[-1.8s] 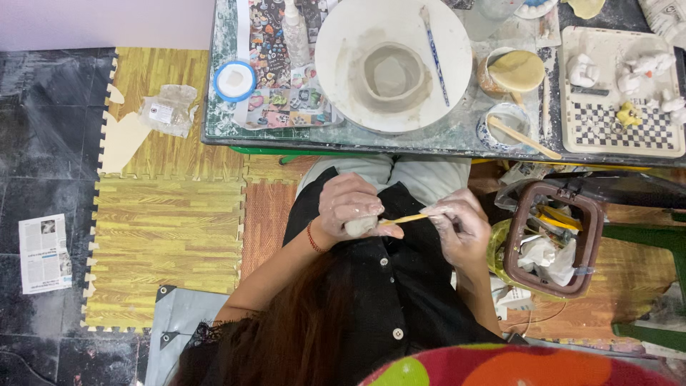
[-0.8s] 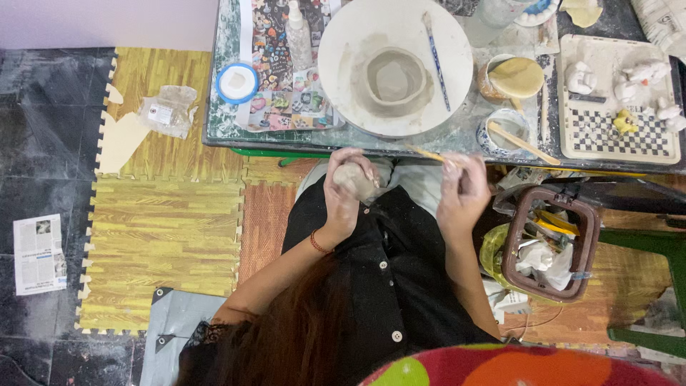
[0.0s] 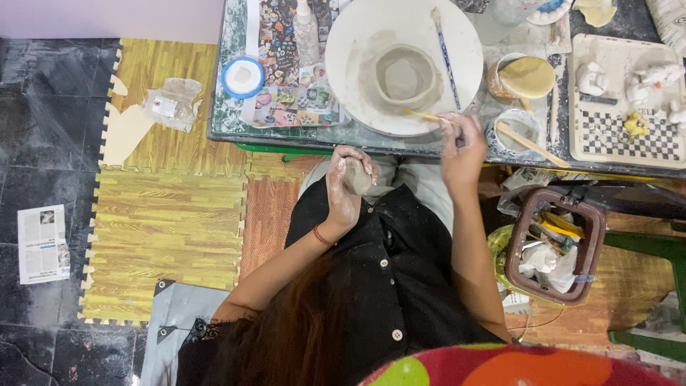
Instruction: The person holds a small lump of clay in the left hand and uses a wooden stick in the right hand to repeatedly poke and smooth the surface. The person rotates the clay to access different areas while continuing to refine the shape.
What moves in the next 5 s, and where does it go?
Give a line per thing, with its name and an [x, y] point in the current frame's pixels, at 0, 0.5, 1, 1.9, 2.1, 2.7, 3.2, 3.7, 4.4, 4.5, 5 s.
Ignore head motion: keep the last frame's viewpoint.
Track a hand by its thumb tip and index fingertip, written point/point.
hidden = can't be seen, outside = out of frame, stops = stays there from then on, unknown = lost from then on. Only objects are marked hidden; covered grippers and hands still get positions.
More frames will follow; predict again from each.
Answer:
small lump of gray clay: [356, 176] [359, 176] [367, 171] [344, 135] [345, 137] [342, 137] [342, 136] [343, 138] [363, 168] [367, 175] [388, 203]
yellow wooden sculpting stick: [431, 117] [444, 115] [468, 105] [451, 116] [437, 113] [458, 118] [454, 119] [449, 121] [455, 160] [457, 171] [466, 215]
left hand: [341, 162]/[358, 160] [343, 159]/[360, 159] [361, 157]/[371, 156] [351, 123]/[350, 120] [351, 124]/[351, 123] [350, 121]/[351, 125] [349, 122]/[350, 123] [350, 125]/[351, 125] [344, 157]/[363, 145] [350, 166]/[373, 156] [393, 200]/[405, 186]
right hand: [444, 122]/[445, 118] [458, 119]/[457, 114] [483, 107]/[481, 102] [465, 120]/[463, 114] [454, 118]/[454, 111] [472, 124]/[471, 116] [465, 124]/[467, 120] [460, 124]/[461, 121] [469, 170]/[471, 165] [470, 179]/[472, 174] [484, 223]/[499, 214]

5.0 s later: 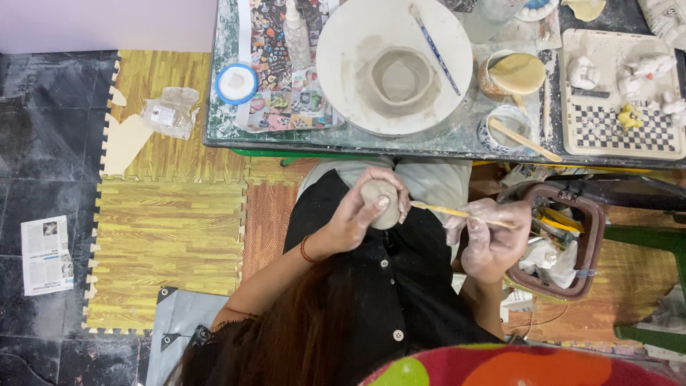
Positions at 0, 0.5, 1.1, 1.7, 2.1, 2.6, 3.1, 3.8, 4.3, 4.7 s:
small lump of gray clay: [381, 203] [386, 211] [387, 212] [386, 218] [386, 229] [387, 227] [387, 222] [387, 225] stops
yellow wooden sculpting stick: [459, 213] [452, 230] [441, 233] [456, 227] [463, 219] [470, 214] [484, 213] [474, 214] [477, 205] [469, 206]
left hand: [385, 200]/[397, 186] [398, 214]/[400, 197] [402, 220]/[401, 198] [402, 231]/[409, 196] [401, 242]/[422, 213] [396, 236]/[423, 207] [394, 222]/[419, 196] [390, 229]/[422, 189] [387, 225]/[423, 193] [388, 229]/[422, 200]
right hand: [477, 221]/[491, 211] [457, 237]/[482, 229] [448, 241]/[470, 236] [463, 236]/[491, 231] [476, 224]/[495, 215] [482, 215]/[504, 211] [495, 220]/[513, 216] [481, 220]/[502, 216] [492, 208]/[505, 208] [480, 206]/[497, 203]

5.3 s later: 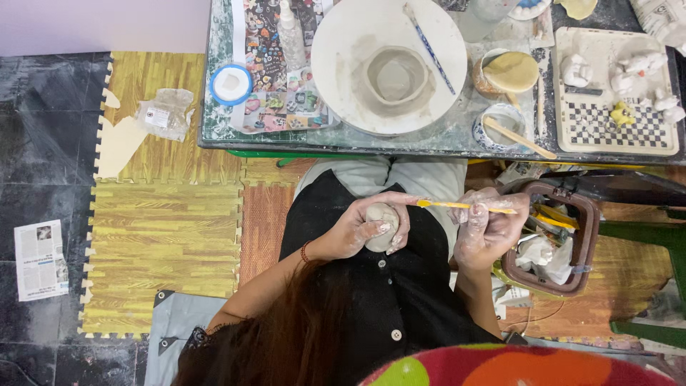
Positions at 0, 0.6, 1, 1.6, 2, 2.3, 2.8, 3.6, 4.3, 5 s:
yellow wooden sculpting stick: [465, 206] [470, 206] [467, 202] [456, 193] [456, 192] [470, 202] [465, 207] [465, 198] [471, 201] [471, 202]
left hand: [382, 225]/[417, 201] [388, 224]/[420, 200] [389, 216]/[418, 196] [377, 217]/[420, 192] [379, 211]/[418, 191] [378, 214]/[417, 187] [379, 217]/[418, 187] [388, 223]/[420, 195] [392, 230]/[423, 202] [394, 232]/[421, 202]
right hand: [477, 205]/[494, 203] [481, 206]/[500, 205] [480, 202]/[499, 199] [470, 191]/[472, 191] [473, 190]/[476, 188] [485, 202]/[491, 199] [474, 210]/[494, 203] [479, 195]/[487, 191] [483, 199]/[498, 194] [482, 199]/[497, 192]

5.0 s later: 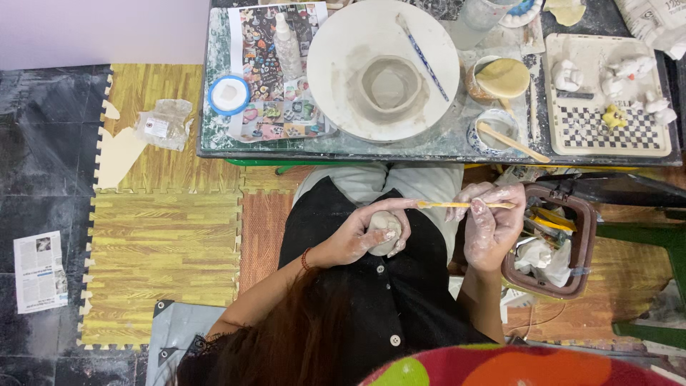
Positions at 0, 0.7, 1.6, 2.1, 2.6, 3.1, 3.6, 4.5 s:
small lump of gray clay: [383, 232] [376, 229] [377, 229] [374, 231] [375, 230] [376, 225] [357, 177] [356, 174]
yellow wooden sculpting stick: [465, 205] [481, 201] [460, 219] [457, 204] [443, 226] [436, 204] [425, 129] [416, 123]
left hand: [390, 235]/[416, 205] [380, 224]/[414, 199] [382, 231]/[411, 192] [373, 226]/[412, 197] [374, 228]/[409, 190] [380, 228]/[407, 189] [365, 185]/[361, 134] [365, 180]/[358, 134]
right hand: [476, 201]/[490, 195] [490, 203]/[509, 198] [464, 227]/[480, 223] [472, 203]/[481, 203] [449, 234]/[467, 230] [445, 219]/[454, 220] [434, 128]/[441, 127] [422, 126]/[428, 124]

